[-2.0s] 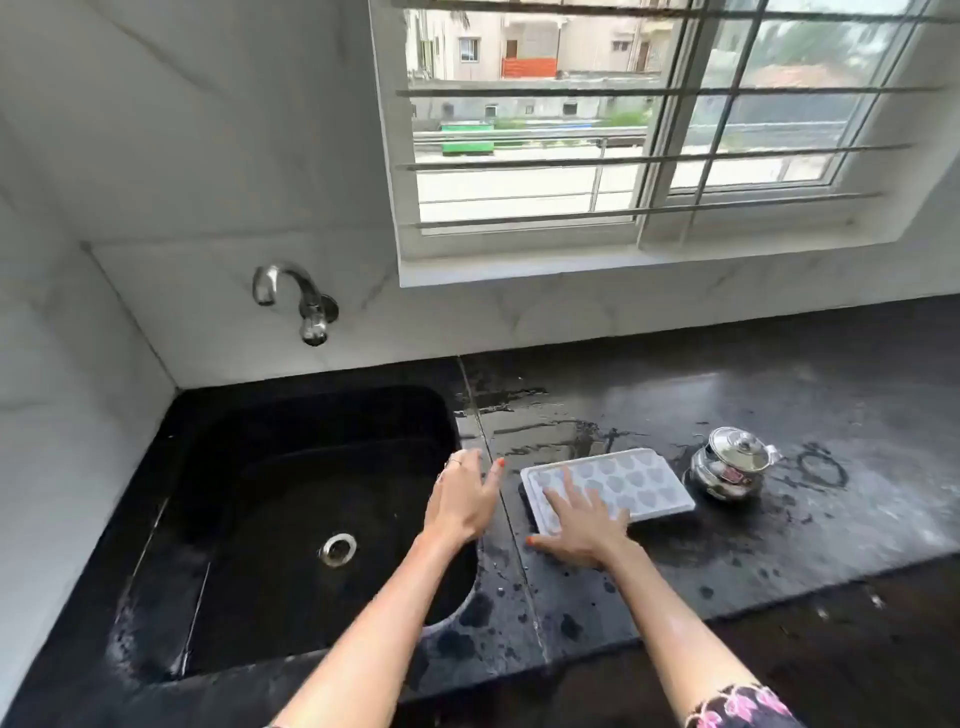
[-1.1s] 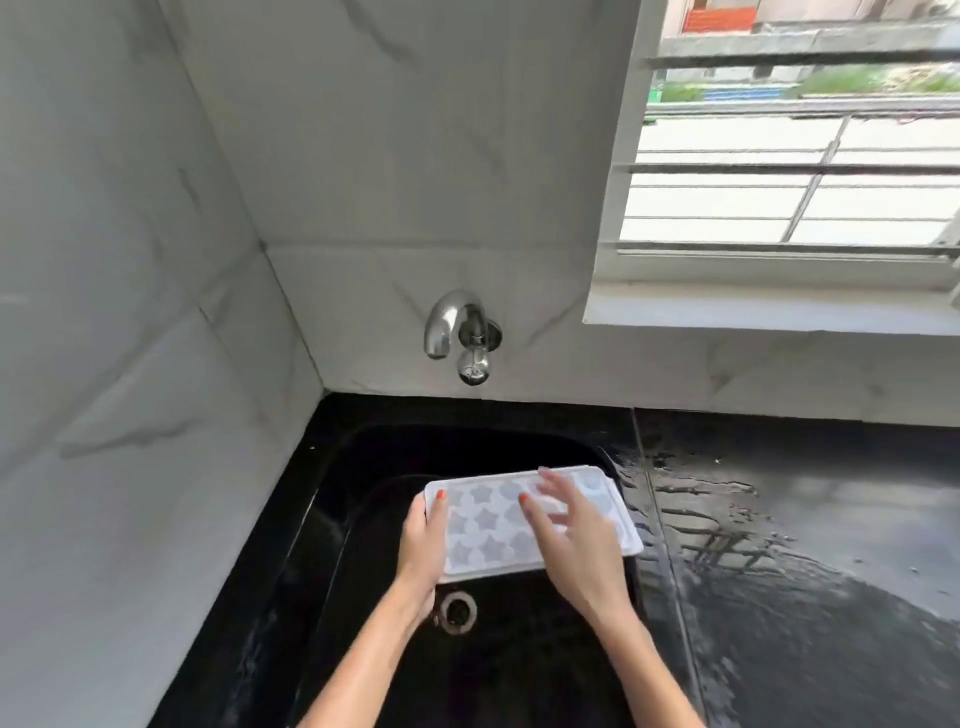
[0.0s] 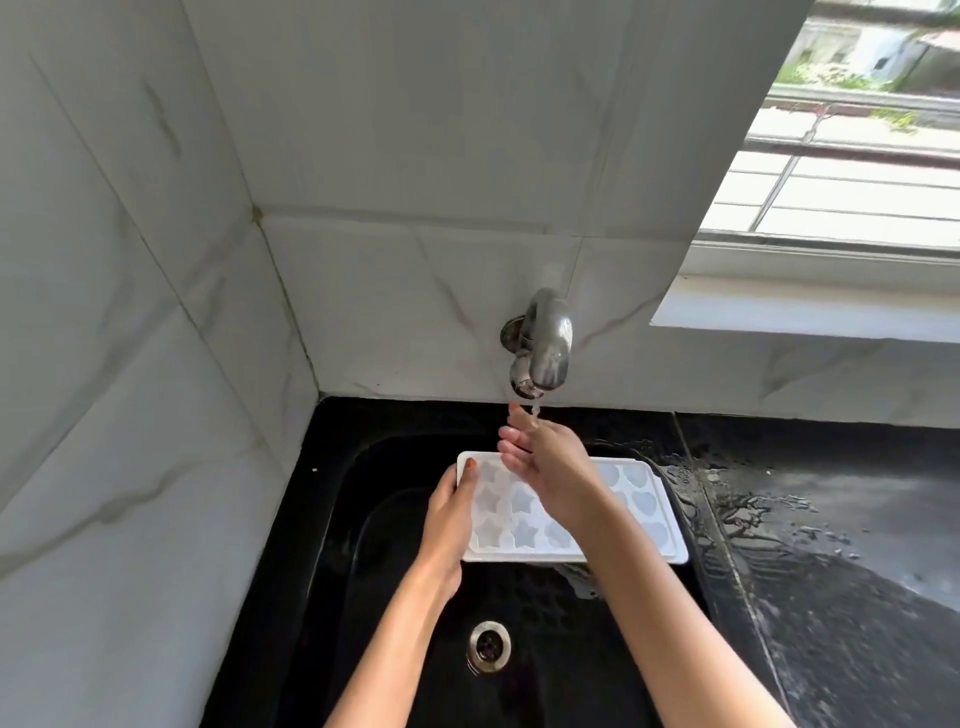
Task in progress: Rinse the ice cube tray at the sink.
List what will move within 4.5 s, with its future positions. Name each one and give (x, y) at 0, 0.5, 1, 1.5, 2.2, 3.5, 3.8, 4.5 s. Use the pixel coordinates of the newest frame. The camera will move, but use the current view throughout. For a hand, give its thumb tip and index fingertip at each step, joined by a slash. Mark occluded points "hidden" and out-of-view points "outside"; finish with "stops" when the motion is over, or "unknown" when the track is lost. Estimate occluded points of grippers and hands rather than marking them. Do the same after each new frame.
white ice cube tray: (570, 509) (596, 504) (556, 492) (567, 501) (549, 502) (500, 516) (475, 528) (462, 524)
left hand: (476, 458)/(489, 458) (485, 446)/(508, 454) (445, 440)/(468, 445) (455, 450)/(476, 456) (440, 444)/(460, 453) (392, 455)/(414, 462) (365, 462)/(390, 470) (359, 452)/(386, 465)
right hand: (509, 406)/(499, 423) (510, 471)/(508, 459) (494, 493)/(479, 456) (491, 488)/(502, 450) (502, 493)/(516, 458) (514, 491)/(540, 470) (491, 530)/(520, 486) (481, 533)/(511, 491)

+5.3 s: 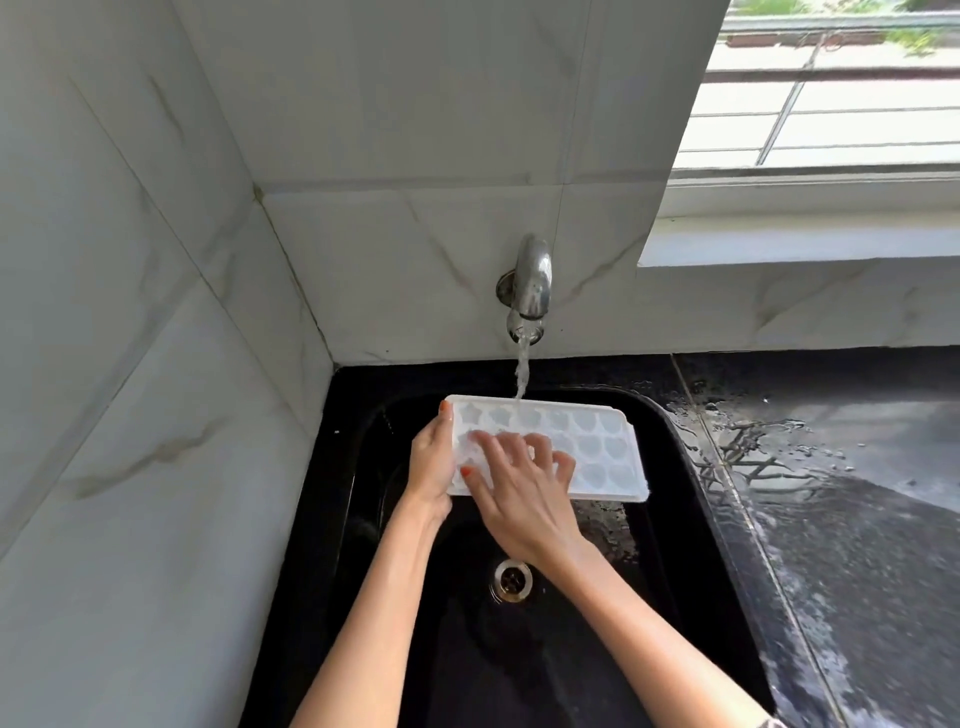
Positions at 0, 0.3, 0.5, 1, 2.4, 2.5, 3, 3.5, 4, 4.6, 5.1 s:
white ice cube tray: (543, 449) (554, 455) (554, 445) (558, 446) (524, 440) (518, 449) (526, 461) (513, 434) (492, 422) stops
left hand: (448, 402)/(474, 415) (461, 402)/(477, 416) (458, 397)/(481, 412) (465, 404)/(492, 420) (430, 396)/(456, 410) (429, 395)/(454, 412) (533, 408)/(497, 389) (464, 409)/(501, 415) (466, 407)/(494, 410) (459, 408)/(486, 417) (452, 402)/(478, 407)
right hand: (470, 464)/(475, 432) (478, 474)/(486, 443) (472, 467)/(476, 436) (480, 470)/(480, 441) (491, 488)/(508, 436) (522, 508)/(505, 440) (530, 503)/(513, 454) (542, 490)/(535, 438) (514, 489)/(510, 430) (498, 486)/(504, 431) (511, 487)/(528, 440)

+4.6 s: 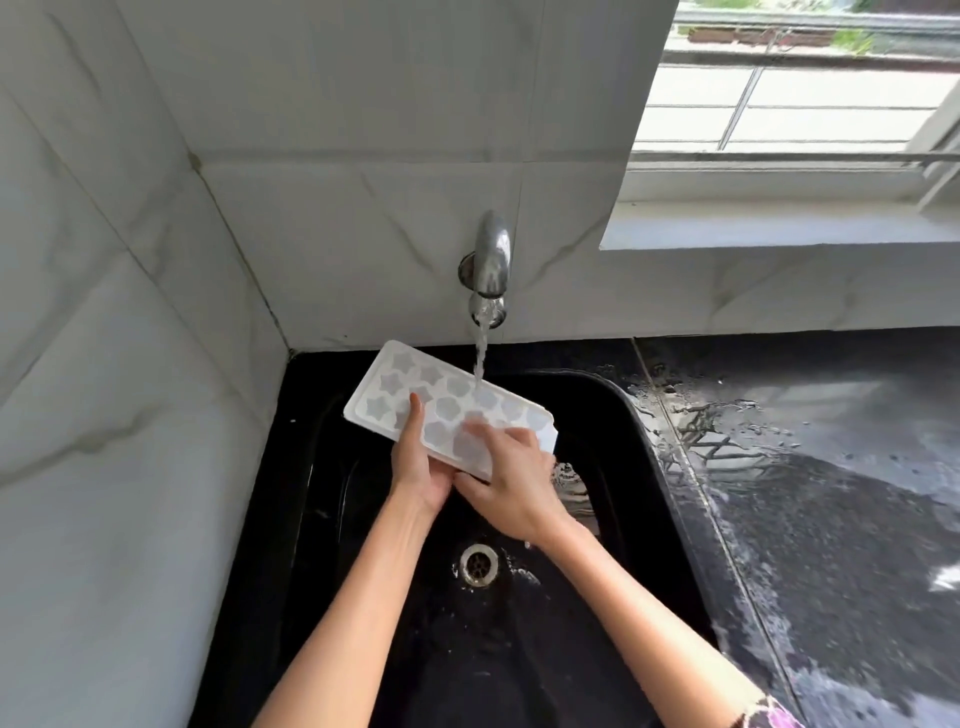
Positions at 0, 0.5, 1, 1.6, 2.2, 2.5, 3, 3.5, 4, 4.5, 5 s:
white ice cube tray: (453, 414) (448, 409) (429, 415) (430, 417) (436, 416) (431, 417) (442, 416) (448, 415) (472, 417) (470, 426) (486, 432)
left hand: (421, 392)/(449, 402) (413, 386)/(442, 392) (397, 386)/(422, 390) (397, 387)/(425, 391) (401, 390)/(430, 392) (394, 389)/(422, 393) (406, 395)/(433, 398) (412, 394)/(435, 397) (435, 398)/(469, 403) (418, 400)/(459, 400) (415, 403)/(469, 400)
right hand: (461, 470)/(467, 415) (474, 472)/(492, 423) (484, 491)/(495, 437) (498, 504)/(501, 440) (508, 513)/(506, 460) (512, 516)/(503, 458) (491, 519)/(486, 451) (486, 504)/(489, 439) (473, 506)/(477, 441) (479, 497)/(485, 448) (489, 500)/(469, 441)

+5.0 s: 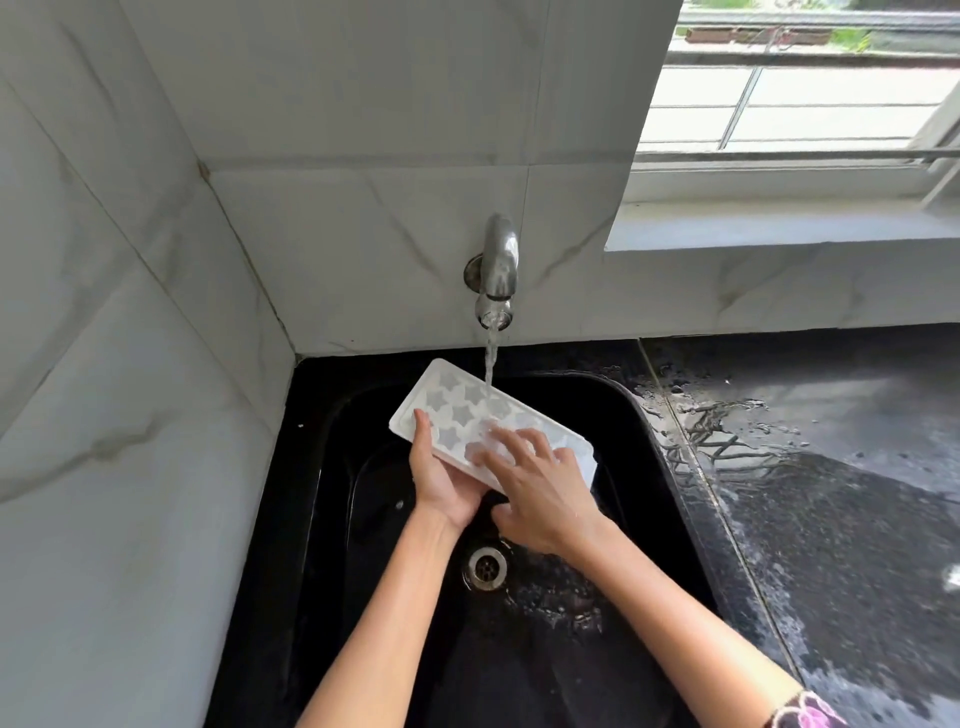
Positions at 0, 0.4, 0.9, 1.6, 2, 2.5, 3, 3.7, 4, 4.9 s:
white ice cube tray: (494, 435) (502, 443) (522, 441) (531, 445) (544, 449) (532, 471) (541, 500) (506, 444) (527, 432) (452, 426)
left hand: (423, 407)/(476, 403) (486, 395)/(519, 412) (446, 396)/(511, 404) (453, 394)/(511, 411) (461, 391)/(528, 413) (477, 371)/(485, 399) (462, 406)/(485, 440) (413, 399)/(435, 410) (430, 397)/(456, 406) (341, 400)/(355, 437)
right hand: (498, 504)/(477, 445) (496, 486)/(493, 428) (504, 482)/(485, 426) (488, 466)/(467, 410) (480, 468)/(469, 421) (535, 449)/(526, 416) (544, 445)/(515, 438) (451, 436)/(451, 384) (434, 413)/(459, 365) (513, 373)/(523, 350)

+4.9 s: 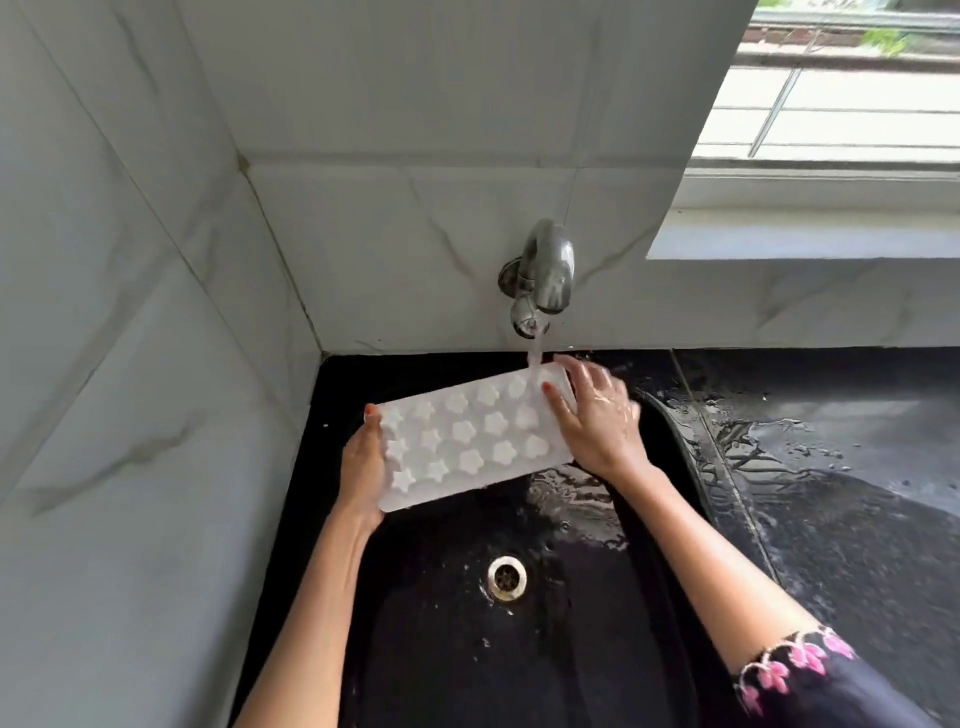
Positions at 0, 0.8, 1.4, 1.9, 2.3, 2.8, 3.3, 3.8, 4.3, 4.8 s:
white ice cube tray: (483, 435) (508, 443) (554, 464) (583, 457) (568, 441) (529, 452) (500, 450) (556, 441) (602, 449) (609, 549)
left hand: (371, 404)/(384, 442) (407, 440)/(435, 463) (480, 426)/(498, 444) (508, 420)/(519, 412) (483, 402)/(497, 407) (445, 426)/(458, 426) (420, 417)/(418, 416) (466, 433)/(459, 426) (487, 444)/(478, 422) (504, 559)/(500, 551)
right hand: (550, 384)/(559, 359) (596, 425)/(582, 365) (675, 474)/(646, 473) (487, 354)/(479, 370) (524, 320)/(508, 328) (594, 435)/(599, 407) (591, 452)/(599, 417) (663, 450)/(665, 439) (728, 469)/(742, 470) (740, 556)/(739, 558)

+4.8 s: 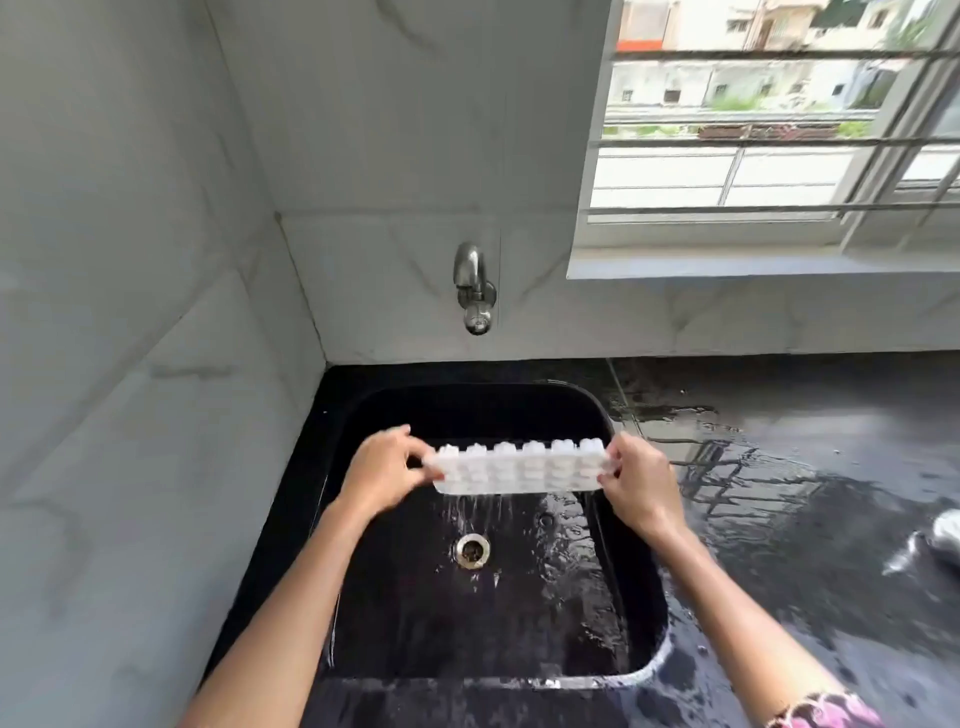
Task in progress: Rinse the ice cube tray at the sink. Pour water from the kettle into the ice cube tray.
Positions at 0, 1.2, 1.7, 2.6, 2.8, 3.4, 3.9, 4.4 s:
white ice cube tray: (521, 467) (546, 487) (700, 517) (828, 553) stops
small steel kettle: (946, 537) (946, 537) (946, 537) (946, 537) (946, 537) outside outside outside
left hand: (443, 477)/(440, 471) (475, 463)/(459, 471) (620, 475)/(624, 481) (733, 529)/(740, 527) (729, 530)/(737, 526) (730, 529)/(745, 525) (735, 520)/(746, 521) (745, 526)/(745, 520)
right hand: (618, 471)/(613, 468) (630, 487)/(639, 482) (815, 528)/(816, 506) (948, 563)/(921, 545) outside outside outside outside

